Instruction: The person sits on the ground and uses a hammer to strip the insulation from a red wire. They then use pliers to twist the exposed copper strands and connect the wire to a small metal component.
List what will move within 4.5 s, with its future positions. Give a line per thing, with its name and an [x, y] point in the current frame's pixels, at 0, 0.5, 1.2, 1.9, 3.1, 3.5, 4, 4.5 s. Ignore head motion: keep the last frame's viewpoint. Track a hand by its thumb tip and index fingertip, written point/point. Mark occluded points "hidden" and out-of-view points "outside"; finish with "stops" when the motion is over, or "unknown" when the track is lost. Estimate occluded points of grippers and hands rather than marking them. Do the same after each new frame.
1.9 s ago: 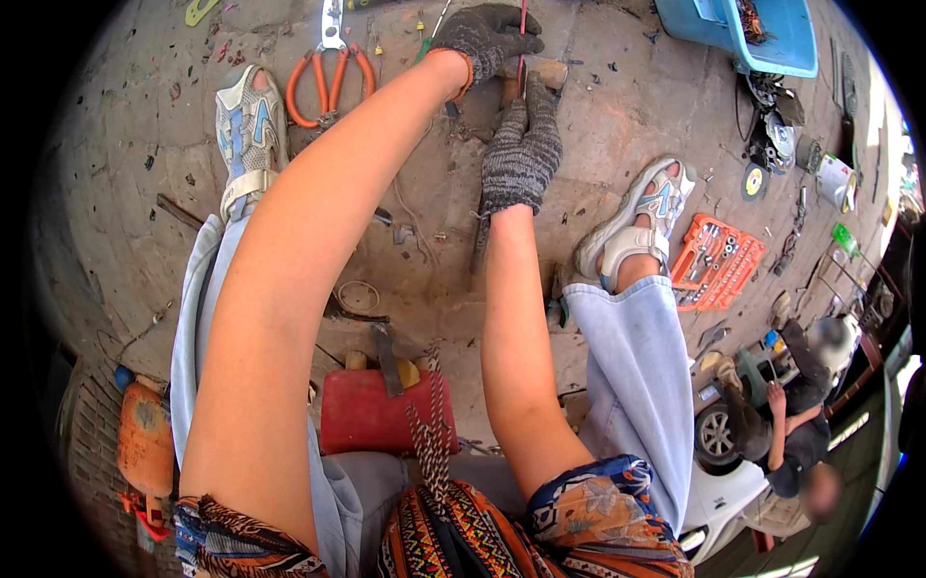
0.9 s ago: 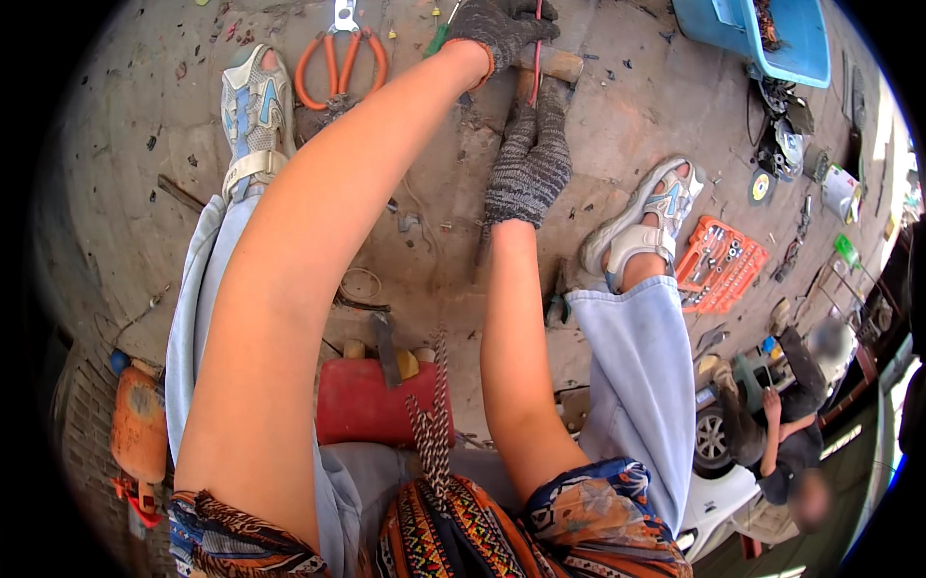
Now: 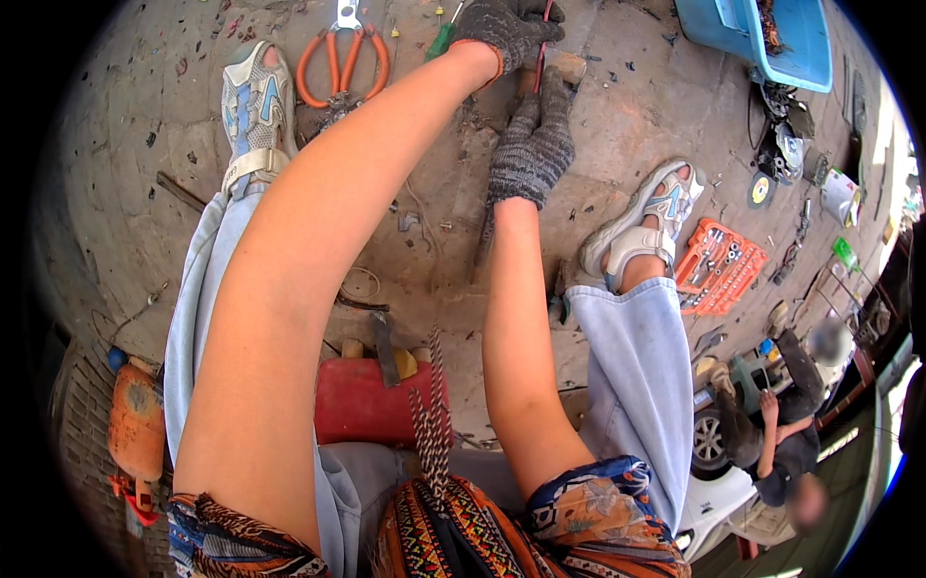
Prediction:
right hand: [534, 93]/[552, 71] [530, 99]/[548, 71] [524, 108]/[544, 80] [519, 128]/[534, 105] [537, 107]/[554, 87] [532, 107]/[544, 89] stops

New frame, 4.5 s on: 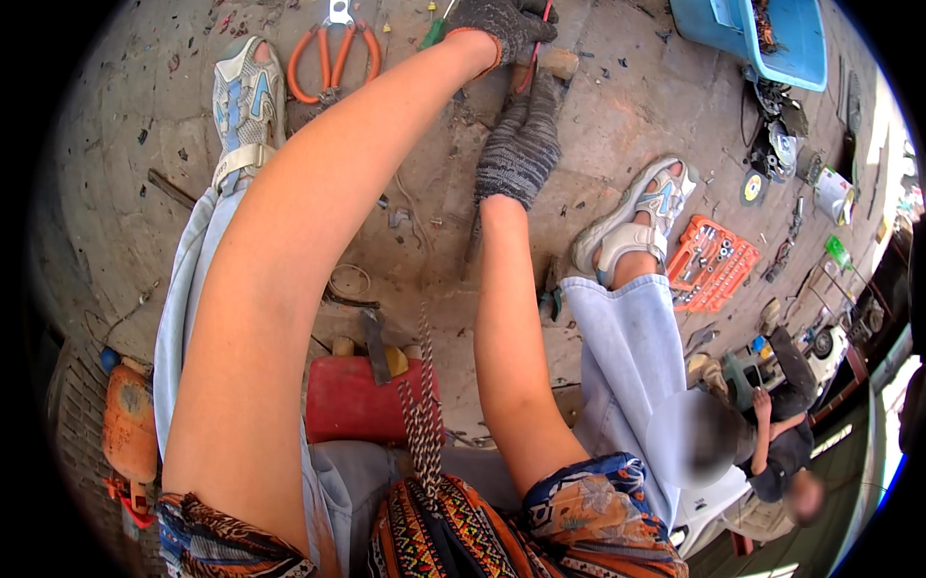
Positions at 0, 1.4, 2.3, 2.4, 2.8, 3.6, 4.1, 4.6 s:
red wire with metal terminal: [537, 49] [537, 46] [537, 52] [537, 51] [530, 39] [725, 375] outside outside
metal utility knife: [532, 78] [530, 89] [526, 101] [526, 102] [516, 124] [535, 113] stops
left hand: [549, 35]/[543, 18] [550, 32]/[543, 18] [550, 33]/[543, 19] [550, 33]/[543, 20] [544, 27]/[534, 14] [458, 404]/[472, 361] outside outside
right hand: [524, 99]/[538, 80] [513, 119]/[529, 101] [509, 132]/[527, 109] [508, 133]/[527, 111] [507, 154]/[529, 133] [709, 501]/[708, 431] outside outside

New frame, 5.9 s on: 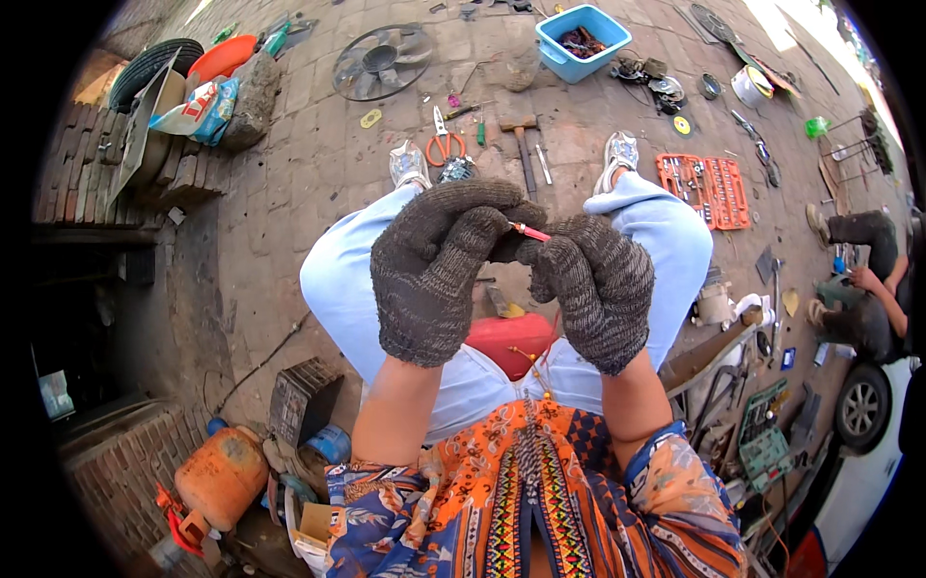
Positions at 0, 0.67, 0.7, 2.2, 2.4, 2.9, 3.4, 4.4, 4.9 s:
red wire with metal terminal: [537, 236] [557, 222] [558, 221] [555, 311] [562, 289] [575, 270] [569, 275] [517, 220] [408, 152]
left hand: [489, 215]/[497, 190] [518, 224]/[514, 174] [522, 226]/[518, 172] [532, 323]/[541, 293] [544, 319]/[549, 285] [540, 326]/[544, 269] [533, 321]/[543, 279] [495, 216]/[497, 205] [404, 154]/[412, 153]
right hand: [534, 261]/[531, 233] [567, 234]/[542, 221] [568, 235]/[542, 219] [530, 351]/[526, 328] [559, 317]/[544, 289] [561, 294]/[546, 252] [551, 281]/[533, 261] [532, 209]/[523, 174] [561, 195]/[567, 199]

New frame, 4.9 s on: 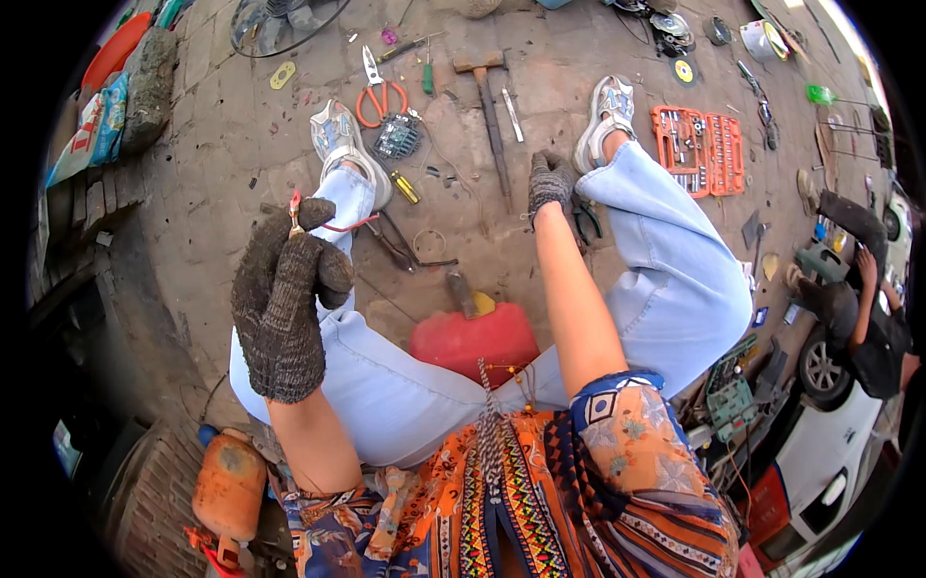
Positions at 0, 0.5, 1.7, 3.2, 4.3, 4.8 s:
red wire with metal terminal: [311, 218] [358, 165] [538, 551] [515, 498] [427, 519] [456, 544]
metal utility knife: [512, 114] hidden outside outside [491, 554] [486, 576]
left hand: [303, 235]/[319, 207] [346, 245]/[350, 217] outside/[509, 560] [484, 527]/[493, 504] [399, 538]/[397, 513] [426, 565]/[429, 540]
right hand: [534, 153]/[540, 155] [520, 117]/[534, 114] [608, 538]/[596, 549] [613, 532]/[596, 539] [582, 484]/[512, 504] [559, 509]/[493, 542]

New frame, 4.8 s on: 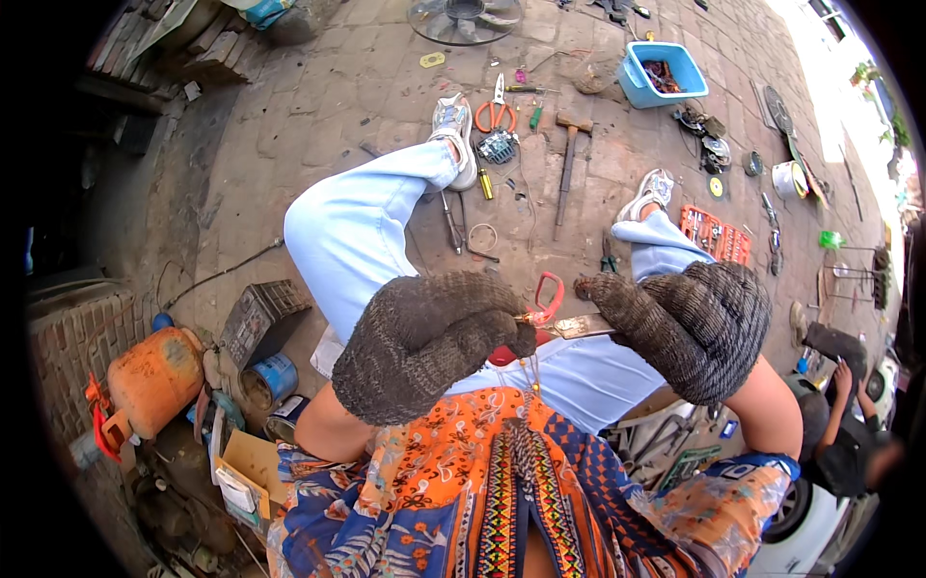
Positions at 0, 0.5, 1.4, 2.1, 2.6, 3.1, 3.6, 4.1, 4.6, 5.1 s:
red wire with metal terminal: [556, 296] [563, 299] [543, 261] [522, 251] [548, 309] [533, 336] [562, 325] [557, 340] [559, 291] [538, 277]
metal utility knife: [584, 327] [595, 326] [581, 287] [598, 216] [584, 247] [576, 262] [607, 260] [616, 275] [583, 265] [584, 313]
left hand: [499, 342]/[510, 317] [511, 343]/[519, 326] [514, 305]/[523, 292] [458, 278]/[479, 270] [481, 342]/[501, 323] [487, 343]/[501, 321] [503, 328]/[511, 304] [494, 346]/[524, 347] [507, 315]/[512, 330] [481, 323]/[502, 309]
right hand: [626, 327]/[596, 290] [637, 328]/[612, 294] [648, 318]/[616, 260] [614, 271]/[604, 214] [558, 319]/[550, 273] [540, 328]/[531, 340] [545, 345]/[530, 317] [546, 345]/[535, 312] [579, 296]/[564, 250] [621, 321]/[598, 289]

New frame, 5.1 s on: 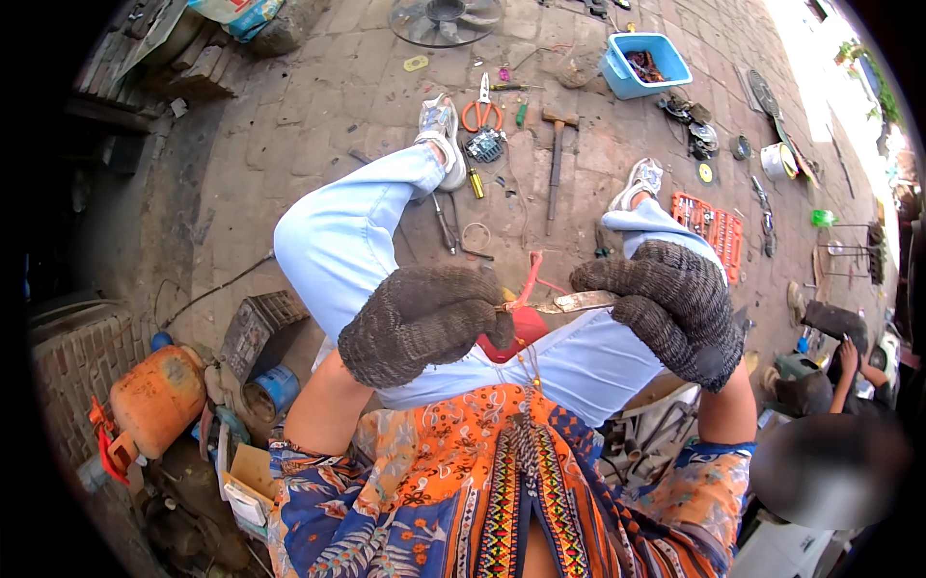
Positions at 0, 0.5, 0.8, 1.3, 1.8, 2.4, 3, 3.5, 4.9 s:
red wire with metal terminal: [534, 269] [539, 280] [538, 280] [538, 283] [507, 251] [530, 241] [561, 250] [528, 298] [536, 286]
metal utility knife: [582, 302] [580, 310] [580, 315] [578, 314] [560, 298] [542, 325] [573, 250] [598, 273] hidden
left hand: [480, 318]/[500, 303] [491, 329]/[504, 324] [491, 327]/[504, 322] [495, 325]/[502, 330] [477, 316]/[488, 295] [451, 344]/[482, 316] [472, 324]/[505, 286] [476, 326]/[507, 307] [561, 306]/[550, 275]
right hand: [619, 307]/[594, 277] [620, 318]/[594, 279] [619, 325]/[595, 282] [618, 325]/[597, 284] [601, 325]/[591, 283] [572, 340]/[535, 289] [563, 290]/[548, 253] [548, 322]/[546, 306] [610, 275]/[619, 255]

